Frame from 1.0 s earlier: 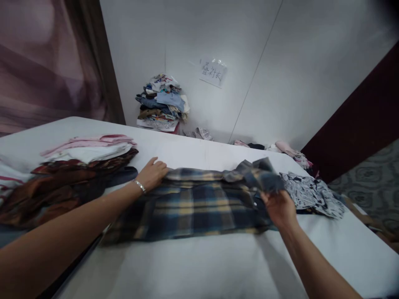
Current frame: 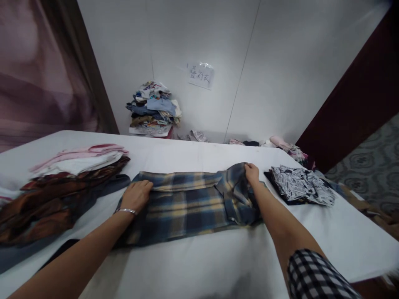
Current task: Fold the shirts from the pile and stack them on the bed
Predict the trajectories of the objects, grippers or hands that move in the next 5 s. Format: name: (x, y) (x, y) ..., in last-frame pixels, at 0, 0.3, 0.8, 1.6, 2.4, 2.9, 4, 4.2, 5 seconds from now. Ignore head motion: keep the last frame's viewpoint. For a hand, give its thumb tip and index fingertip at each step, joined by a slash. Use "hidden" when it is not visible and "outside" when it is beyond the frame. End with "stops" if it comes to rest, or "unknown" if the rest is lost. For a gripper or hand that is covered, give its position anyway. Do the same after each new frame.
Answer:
blue and yellow plaid shirt: (190, 204) (191, 205) (192, 204) (192, 207) (195, 208) (201, 206) (203, 205) (197, 204) (193, 202)
left hand: (146, 189)/(151, 189) (147, 190)/(152, 192) (142, 192)/(149, 187) (141, 195)/(148, 189) (149, 204)/(153, 197) (192, 196)/(190, 187) (169, 178)/(166, 174) (173, 179)/(174, 173) (159, 168)/(154, 169)
right hand: (244, 167)/(242, 169) (245, 181)/(245, 181) (252, 183)/(253, 179) (261, 207)/(259, 205) (262, 195)/(258, 190) (243, 188)/(237, 183) (247, 190)/(242, 186) (252, 192)/(246, 189) (251, 175)/(250, 171)

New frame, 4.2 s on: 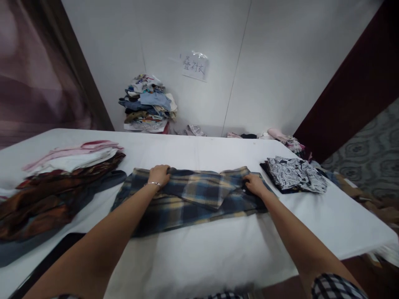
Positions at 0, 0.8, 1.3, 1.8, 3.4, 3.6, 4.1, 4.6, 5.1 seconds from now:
blue and yellow plaid shirt: (193, 197) (189, 194) (189, 199) (190, 197) (213, 199) (224, 196) (227, 193) (217, 194) (211, 196)
left hand: (169, 173)/(170, 168) (153, 162)/(148, 164) (146, 174)/(146, 172) (147, 178)/(146, 173) (182, 176)/(178, 174) (190, 176)/(187, 172) (184, 187)/(178, 181) (178, 181)/(174, 177) (168, 185)/(163, 187)
right hand: (247, 184)/(242, 181) (247, 167)/(246, 163) (245, 168)/(244, 167) (244, 170)/(243, 164) (210, 194)/(208, 185) stops

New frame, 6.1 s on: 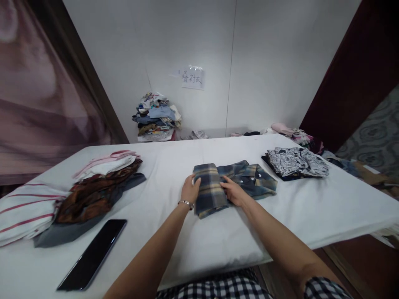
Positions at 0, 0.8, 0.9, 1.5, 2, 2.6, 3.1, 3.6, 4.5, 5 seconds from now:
left hand: (200, 178)/(198, 173) (206, 207)/(212, 195) (204, 206)/(213, 196) (206, 209)/(214, 198) (214, 199)/(212, 188) (220, 190)/(217, 179) (223, 189)/(219, 179) (219, 175)/(217, 170) (225, 168)/(223, 161) (230, 171)/(229, 159)
right hand: (220, 182)/(220, 175) (221, 188)/(221, 176) (221, 188)/(220, 176) (213, 193)/(214, 182) (223, 183)/(222, 174) (230, 184)/(227, 176) (235, 184)/(231, 177) (229, 186)/(228, 175) (256, 203)/(256, 201) (239, 193)/(240, 195)

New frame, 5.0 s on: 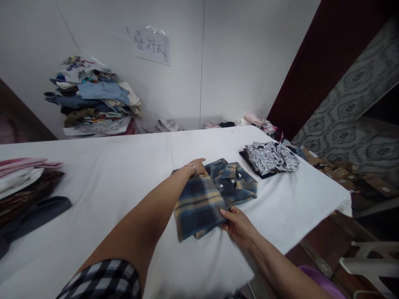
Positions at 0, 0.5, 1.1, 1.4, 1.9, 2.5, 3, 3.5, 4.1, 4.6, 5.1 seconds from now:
blue and yellow plaid shirt: (213, 195) (207, 193) (185, 184) (185, 213) (187, 210) (184, 214) (183, 213) (183, 212) (186, 210) (180, 211) (180, 210)
left hand: (207, 175)/(205, 159) (200, 165)/(199, 155) (151, 204)/(153, 178) (152, 253)/(152, 220) (158, 207)/(158, 201) (146, 225)/(143, 233) (175, 212)/(171, 194) (179, 208)/(170, 193) (178, 204)/(172, 192) (182, 221)/(185, 204) (167, 214)/(170, 197)
right hand: (220, 210)/(221, 209) (220, 207)/(220, 203) (220, 192)/(215, 190) (221, 224)/(214, 218) (212, 194)/(213, 178) (213, 198)/(213, 181) (193, 200)/(192, 183) (187, 199)/(186, 187) (202, 238)/(200, 242) (194, 211)/(190, 212) (188, 205)/(190, 203)

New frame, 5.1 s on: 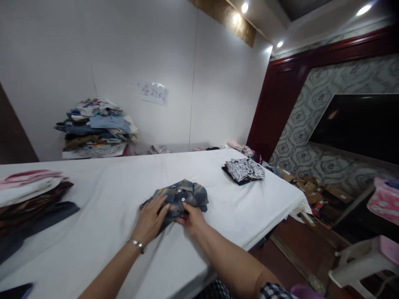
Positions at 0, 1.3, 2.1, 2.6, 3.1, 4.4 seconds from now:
blue and yellow plaid shirt: (176, 200) (245, 163) (245, 164) (246, 165) stops
right hand: (182, 201)/(183, 201) (250, 167)/(251, 167) (241, 163)/(246, 160) unknown

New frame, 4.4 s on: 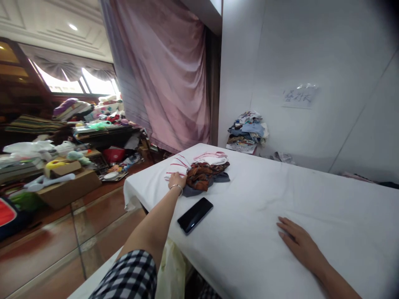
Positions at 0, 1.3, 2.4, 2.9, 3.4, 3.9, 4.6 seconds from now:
white shirt with red stripes: (178, 169) (288, 206) (318, 214) (304, 215) (304, 222) (311, 224) (281, 215)
left hand: (186, 175)/(180, 173) (272, 212)/(276, 204) (296, 218)/(298, 211) (278, 207)/(272, 197) (245, 191)/(246, 186) (261, 204)/(259, 205) (280, 222)/(277, 214)
right hand: (280, 234)/(276, 225) (309, 220)/(314, 208) unknown

